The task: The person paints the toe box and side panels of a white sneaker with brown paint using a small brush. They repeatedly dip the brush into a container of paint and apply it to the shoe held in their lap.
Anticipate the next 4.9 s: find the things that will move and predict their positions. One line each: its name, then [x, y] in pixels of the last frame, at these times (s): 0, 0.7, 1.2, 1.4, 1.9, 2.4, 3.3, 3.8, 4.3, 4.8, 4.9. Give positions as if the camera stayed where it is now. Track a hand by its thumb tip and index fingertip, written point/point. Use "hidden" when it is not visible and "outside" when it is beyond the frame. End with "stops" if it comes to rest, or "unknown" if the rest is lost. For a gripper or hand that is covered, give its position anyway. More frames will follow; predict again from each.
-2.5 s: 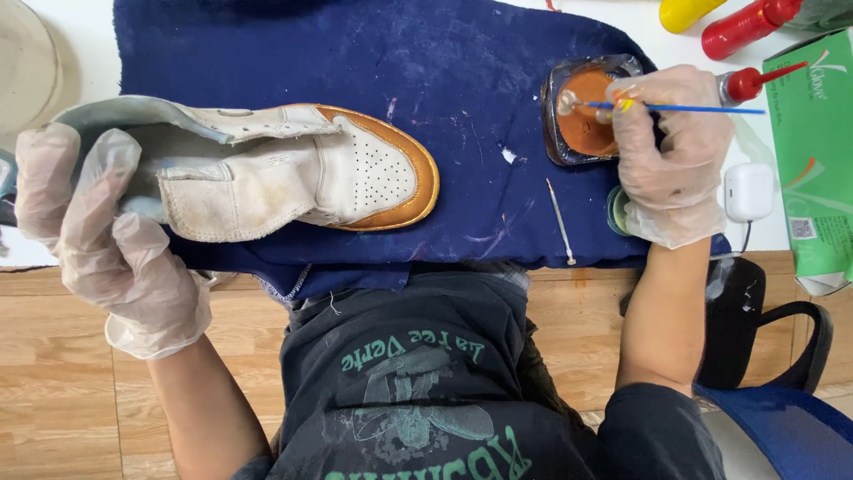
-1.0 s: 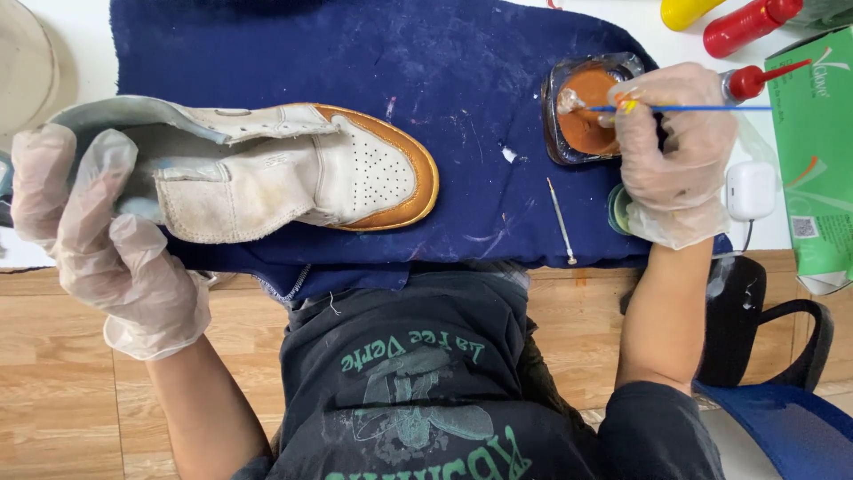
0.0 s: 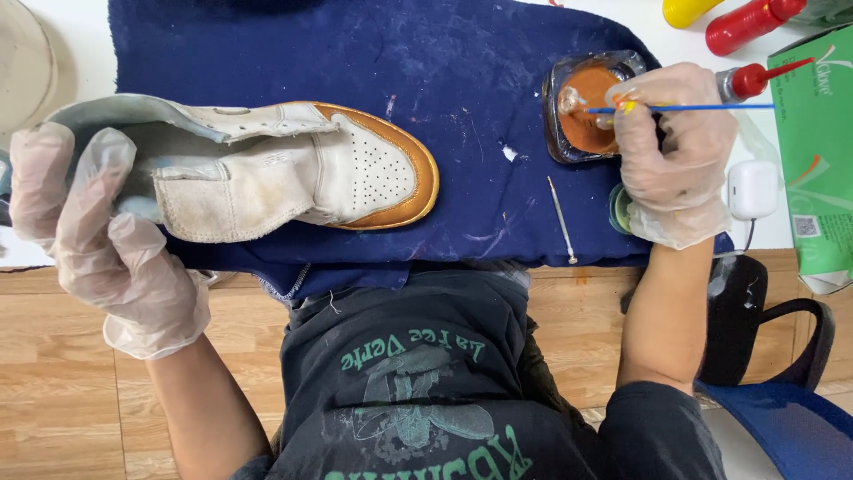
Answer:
thin blue paintbrush: [673, 108] [680, 102] [693, 102] [686, 98] [688, 102] [685, 99] [688, 96] [675, 99] [701, 94] [712, 76] [711, 75]
right hand: [633, 90]/[622, 98] [644, 91]/[637, 85] [657, 96]/[643, 93] [653, 93]/[639, 89] [651, 100]/[637, 95] [647, 94]/[638, 91] [652, 88]/[645, 81] [638, 94]/[627, 87] [664, 86]/[660, 78] [685, 68]/[681, 71] [690, 63]/[688, 70]

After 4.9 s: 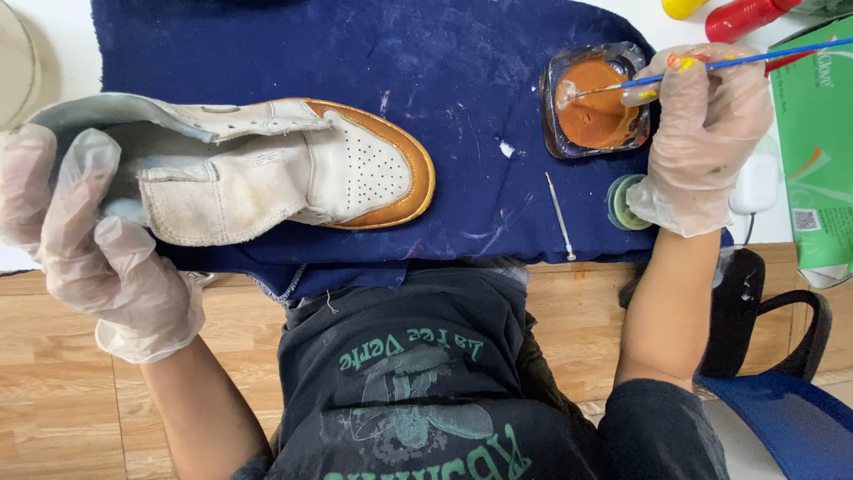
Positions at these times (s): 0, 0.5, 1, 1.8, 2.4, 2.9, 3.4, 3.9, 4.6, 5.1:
white sneaker with brown toe trim: [231, 168] [230, 166] [231, 167] [231, 168] [229, 175] [235, 176] [232, 185] [249, 202] [289, 237] [280, 238]
thin blue paintbrush: [712, 67] [715, 64] [715, 70] [684, 78] [657, 86] [659, 91] hidden hidden [456, 226] [463, 209]
left hand: [114, 229]/[101, 161] [106, 218]/[102, 159] [108, 221]/[91, 160] [103, 223]/[94, 152] [94, 225]/[88, 156] [130, 213]/[106, 166] [225, 191]/[210, 126] [244, 135]/[255, 139] [279, 202]/[300, 197] [270, 191]/[288, 216]
right hand: [690, 55]/[688, 62] [701, 46]/[695, 61] [707, 43]/[694, 68] [659, 48]/[668, 69] [661, 61]/[632, 77] [656, 61]/[628, 81] unknown

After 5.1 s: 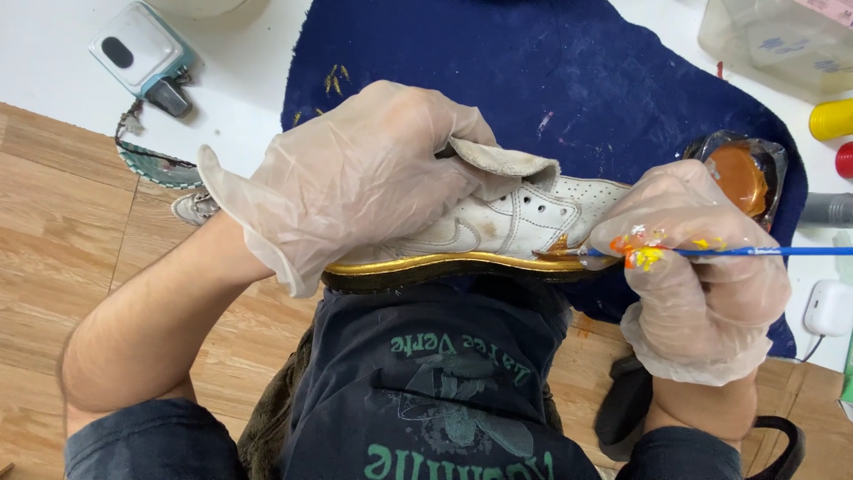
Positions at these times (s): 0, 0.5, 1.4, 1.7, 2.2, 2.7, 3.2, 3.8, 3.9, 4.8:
thin blue paintbrush: [706, 252] [705, 257] [706, 254] [704, 269] [708, 254] [713, 266] [693, 283] [704, 314] [689, 335] [689, 343]
left hand: [501, 171]/[493, 198] [509, 181]/[486, 185] [490, 178]/[486, 189] [466, 170]/[501, 181] [467, 172]/[479, 196] [452, 175]/[492, 188] [454, 177]/[495, 187] [461, 176]/[488, 191] [461, 175]/[483, 195] [450, 176]/[497, 184]
right hand: [644, 245]/[634, 238] [653, 246]/[639, 243] [654, 241]/[645, 237] [648, 261]/[662, 276] [651, 247]/[664, 275] [681, 260]/[656, 244] [647, 266]/[623, 254] [644, 273]/[640, 296] [633, 285]/[598, 292] [637, 298]/[601, 302]

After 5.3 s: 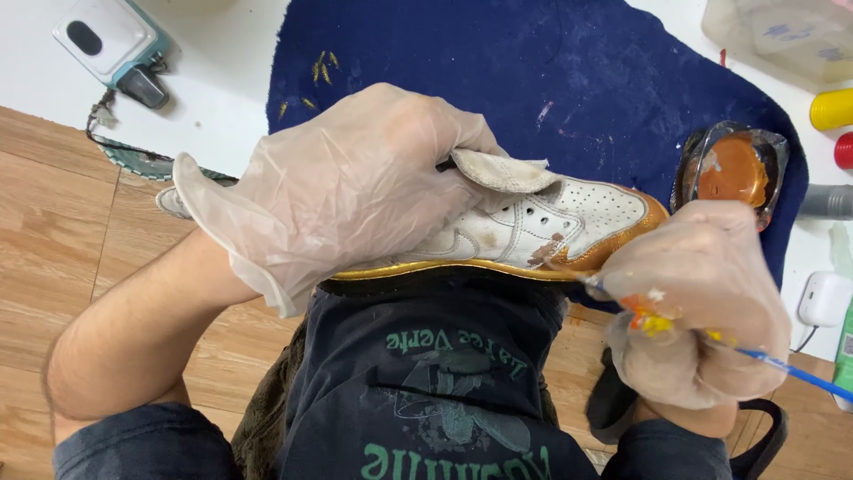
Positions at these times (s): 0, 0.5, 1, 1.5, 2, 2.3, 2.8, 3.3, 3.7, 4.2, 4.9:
thin blue paintbrush: [713, 336] [701, 331] [693, 347] [711, 327] [702, 326] [697, 327] [717, 304] [712, 308] [719, 294] [702, 314] [709, 297]
right hand: [647, 301]/[620, 312] [629, 300]/[600, 287] [622, 295]/[592, 296] [652, 298]/[637, 308] [638, 284]/[608, 291] [628, 285]/[620, 302] [672, 278]/[646, 272] [677, 281]/[655, 263] [686, 275]/[665, 274] [645, 282]/[638, 302] [671, 278]/[640, 254]

